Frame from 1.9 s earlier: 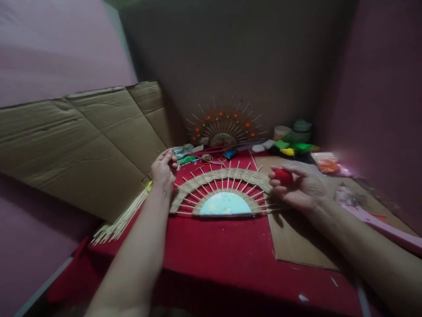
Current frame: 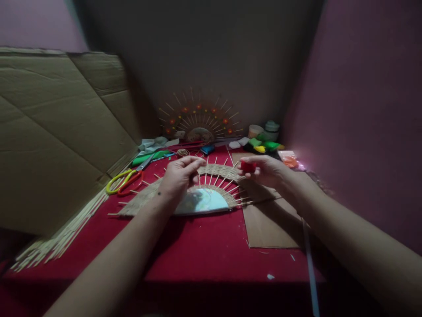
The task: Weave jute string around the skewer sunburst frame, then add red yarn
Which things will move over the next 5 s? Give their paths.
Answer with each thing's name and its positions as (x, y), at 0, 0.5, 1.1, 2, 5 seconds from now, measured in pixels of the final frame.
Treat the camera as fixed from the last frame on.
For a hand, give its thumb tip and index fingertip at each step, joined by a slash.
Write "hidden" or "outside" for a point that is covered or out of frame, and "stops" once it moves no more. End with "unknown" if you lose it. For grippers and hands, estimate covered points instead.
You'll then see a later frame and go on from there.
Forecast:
red yarn ball: (248, 166) (229, 147) (220, 159) stops
large creased cardboard sheet: (63, 132) (63, 132) (63, 132) (63, 132) (52, 140)
left hand: (206, 162)/(206, 163) (165, 142)/(167, 143) (146, 138)/(146, 139) (212, 177)/(210, 182) unknown
right hand: (242, 162)/(243, 161) (225, 144)/(228, 135) (218, 172)/(219, 177) (222, 290)/(208, 299) outside

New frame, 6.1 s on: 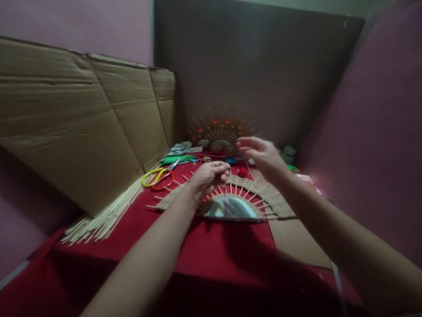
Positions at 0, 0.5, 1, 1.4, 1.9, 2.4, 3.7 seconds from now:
red yarn strand: hidden (234, 171) (234, 167) (231, 166) (228, 167) stops
left hand: (231, 167)/(229, 168) (232, 160)/(231, 162) (226, 148)/(230, 147) (207, 145)/(212, 145) (200, 142)/(204, 145) (199, 144)/(204, 145) (194, 144)/(197, 145)
right hand: (240, 153)/(232, 140) (237, 175)/(232, 177) (245, 172)/(239, 175) (249, 174)/(248, 177) (254, 175)/(254, 178) (251, 175)/(252, 178) (248, 174)/(246, 177)

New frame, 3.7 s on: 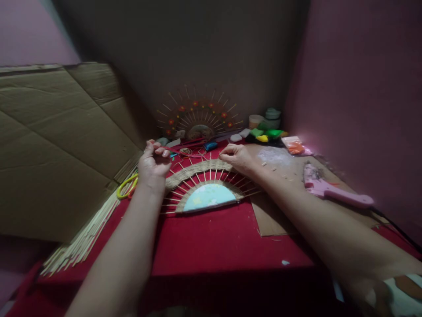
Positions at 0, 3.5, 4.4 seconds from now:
red yarn strand: (194, 156) (233, 254) (229, 268)
left hand: (150, 142)/(151, 143) (239, 184)/(234, 180) (246, 193)/(243, 193)
right hand: (221, 156)/(220, 161) outside outside

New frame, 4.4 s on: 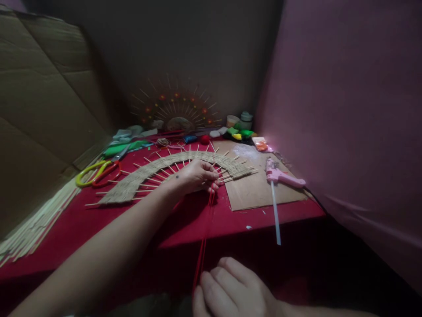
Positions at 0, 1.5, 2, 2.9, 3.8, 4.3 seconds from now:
red yarn strand: (205, 233) (169, 133) (165, 132) (157, 139) (172, 143) (196, 151)
left hand: (221, 178)/(218, 178) (135, 121)/(136, 121) (122, 115)/(123, 116) (105, 125)/(105, 123) (131, 135)/(131, 134) (164, 141)/(164, 142)
right hand: (205, 284)/(195, 291) (196, 136)/(194, 138) (191, 137)/(191, 138) (191, 144)/(191, 147) (206, 138)/(204, 142) (227, 146)/(224, 152)

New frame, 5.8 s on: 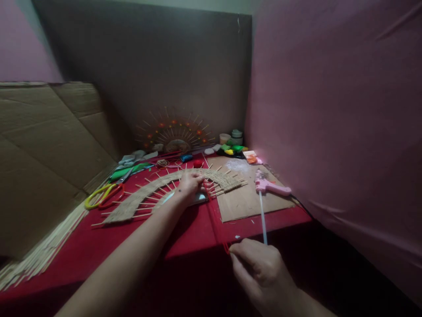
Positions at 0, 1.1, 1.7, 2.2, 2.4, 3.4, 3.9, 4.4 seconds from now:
red yarn strand: (215, 216) (169, 167) (158, 165) (151, 168) (154, 169) (171, 174) (179, 176) (181, 176)
large creased cardboard sheet: (49, 158) (49, 158) (49, 158) (49, 158) (49, 158) (49, 158) (49, 158) (102, 178)
left hand: (206, 177)/(204, 177) (132, 165)/(129, 161) (119, 164)/(117, 161) (107, 165)/(105, 161) (107, 166)/(105, 163) (133, 168)/(130, 164) (143, 166)/(145, 168) (148, 167)/(147, 165)
right hand: (238, 253)/(231, 267) (202, 165)/(201, 169) (189, 158)/(187, 161) (185, 168)/(184, 170) (188, 167)/(189, 169) (204, 177)/(205, 182) (207, 175)/(211, 180) (209, 171)/(212, 177)

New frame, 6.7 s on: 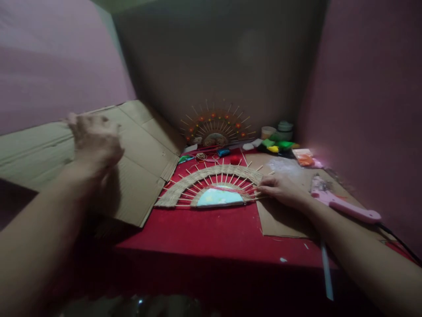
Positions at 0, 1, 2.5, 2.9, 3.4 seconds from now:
red yarn strand: (226, 188) (228, 188) (219, 188) (220, 204) (225, 217)
right hand: (258, 188)/(263, 196) (257, 186)/(265, 193) (252, 199)/(252, 207) (236, 238)/(235, 250) (225, 261)/(224, 276)

